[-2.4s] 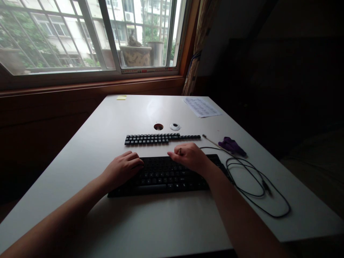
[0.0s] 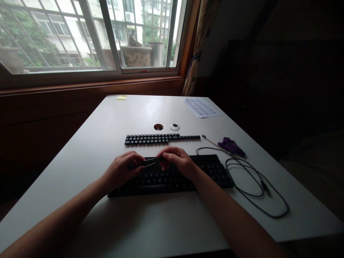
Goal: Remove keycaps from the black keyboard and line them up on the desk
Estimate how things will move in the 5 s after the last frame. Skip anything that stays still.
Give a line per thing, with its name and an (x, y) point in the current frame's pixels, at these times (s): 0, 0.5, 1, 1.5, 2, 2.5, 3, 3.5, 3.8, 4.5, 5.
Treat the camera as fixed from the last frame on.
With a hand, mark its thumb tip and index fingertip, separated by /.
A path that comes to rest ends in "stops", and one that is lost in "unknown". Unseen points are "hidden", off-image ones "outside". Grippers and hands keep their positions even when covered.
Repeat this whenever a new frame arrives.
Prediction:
wire keycap puller: (156, 161) (161, 157) (160, 157) (168, 168) (166, 170) (169, 162) (169, 161) (169, 161) (171, 159) (182, 149) (182, 149)
black keycap: (140, 166) (140, 158) (139, 162) (144, 166) (146, 168) (147, 168) (147, 167) (148, 167) (158, 156) (174, 148) (173, 148)
left hand: (142, 166)/(144, 162) (139, 162)/(141, 156) (142, 166)/(143, 160) (144, 170)/(144, 164) (144, 172)/(143, 166) (144, 171)/(143, 167) (143, 170)/(143, 167) (144, 169)/(145, 166) (144, 167)/(146, 164) (144, 170)/(148, 169) (144, 170)/(148, 169)
right hand: (164, 154)/(158, 157) (168, 152)/(165, 155) (162, 162)/(161, 165) (157, 164)/(153, 162) (151, 171)/(150, 166) (151, 171)/(150, 166) (151, 170)/(150, 165) (152, 170)/(150, 165) (163, 159)/(161, 155) (177, 149)/(177, 148) (178, 148)/(176, 146)

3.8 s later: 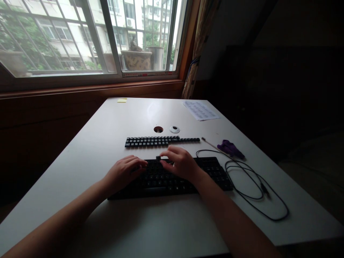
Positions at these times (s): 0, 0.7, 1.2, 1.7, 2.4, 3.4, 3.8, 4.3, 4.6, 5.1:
wire keycap puller: (171, 161) (182, 152) (182, 152) (182, 154) (178, 151) (178, 152) (178, 152) (178, 152) (178, 152) (182, 149)
black keycap: (158, 158) (174, 150) (173, 150) (172, 150) (171, 144) stops
left hand: (144, 170)/(146, 166) (144, 172)/(148, 171) (144, 172)/(148, 172) (144, 172)/(148, 172) (145, 172)/(148, 173) (144, 172)/(148, 173) (144, 172)/(147, 174) (144, 173)/(148, 173) (143, 173)/(148, 172) (141, 175)/(151, 170)
right hand: (163, 161)/(161, 157) (177, 152)/(177, 151) (178, 151)/(175, 149) (176, 151)/(172, 149) (176, 150)/(171, 143) (175, 150)/(171, 143) (175, 150)/(171, 143) (175, 150)/(171, 143) (175, 150)/(171, 141) (178, 146)/(175, 139)

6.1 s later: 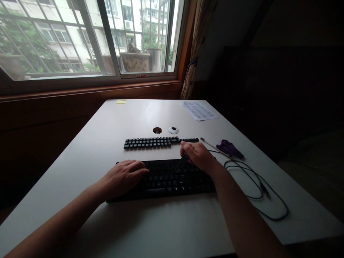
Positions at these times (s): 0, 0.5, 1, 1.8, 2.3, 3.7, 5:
wire keycap puller: (184, 158) (186, 160) (182, 156) (186, 160) (186, 156) (155, 165) (155, 155)
black keycap: hidden hidden hidden (179, 170) (177, 166) (141, 168) (135, 156)
left hand: (140, 176)/(148, 172) (140, 175)/(148, 172) (141, 175)/(148, 174) (141, 176)/(148, 175) (141, 176)/(147, 175) (140, 172)/(141, 168) (133, 156)/(135, 152)
right hand: (182, 142)/(182, 156) (179, 148)/(187, 160) (173, 151)/(180, 163) (182, 146)/(183, 159) (185, 142)/(184, 154) (164, 157)/(159, 163) (157, 163)/(155, 163)

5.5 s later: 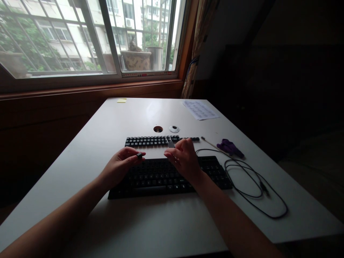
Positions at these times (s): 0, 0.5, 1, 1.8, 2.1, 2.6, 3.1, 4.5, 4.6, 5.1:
wire keycap puller: (171, 145) (169, 152) (168, 165) (167, 165) (176, 154) (183, 151) (184, 152) (182, 150) stops
black keycap: (139, 156) (140, 157) (143, 162) (148, 166) (166, 152) (175, 149) (178, 150) (175, 143) stops
left hand: (139, 156)/(138, 154) (140, 160)/(138, 158) (143, 165)/(142, 162) (145, 167)/(146, 165) (146, 172)/(148, 171) (145, 175)/(147, 175) stops
right hand: (166, 154)/(166, 153) (163, 158)/(160, 156) (157, 165)/(153, 161) (152, 170)/(148, 165) (169, 155)/(166, 152) (178, 151)/(176, 150) (180, 151)/(178, 150) (182, 150)/(176, 142) stops

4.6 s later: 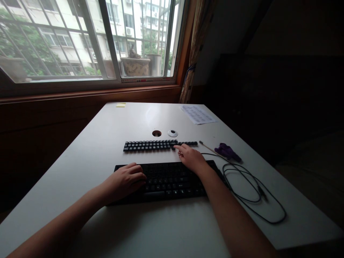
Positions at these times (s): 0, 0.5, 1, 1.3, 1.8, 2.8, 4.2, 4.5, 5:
wire keycap puller: (181, 154) (180, 154) (180, 154) (180, 154) (180, 154) (182, 153) (206, 151) (197, 160) (194, 169)
left hand: (144, 182)/(146, 181) (144, 182)/(147, 181) (144, 182)/(146, 181) (144, 182)/(146, 181) (144, 182)/(147, 181) (144, 184)/(147, 181) (132, 166)/(134, 168) stops
right hand: (180, 154)/(175, 147) (181, 154)/(174, 146) (180, 154)/(173, 146) (180, 154)/(173, 146) (180, 155)/(173, 146) (181, 152)/(175, 143) (212, 132)/(203, 141) (201, 141)/(196, 150) (198, 155)/(195, 165)

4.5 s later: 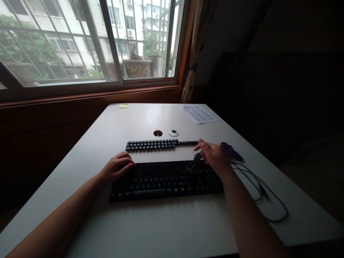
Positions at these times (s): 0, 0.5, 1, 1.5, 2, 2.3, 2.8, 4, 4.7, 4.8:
wire keycap puller: (197, 158) (194, 168) (191, 164) (199, 162) (199, 163) (195, 165) (195, 164) (188, 169) (192, 166) (192, 164)
right hand: (200, 140)/(195, 149) (197, 154)/(194, 163) (185, 158)/(190, 169) (193, 155)/(192, 164) (194, 154)/(192, 164) (187, 161)/(191, 170) (191, 157)/(189, 166) (182, 165)/(186, 174) (187, 158)/(188, 168) (189, 157)/(189, 167)

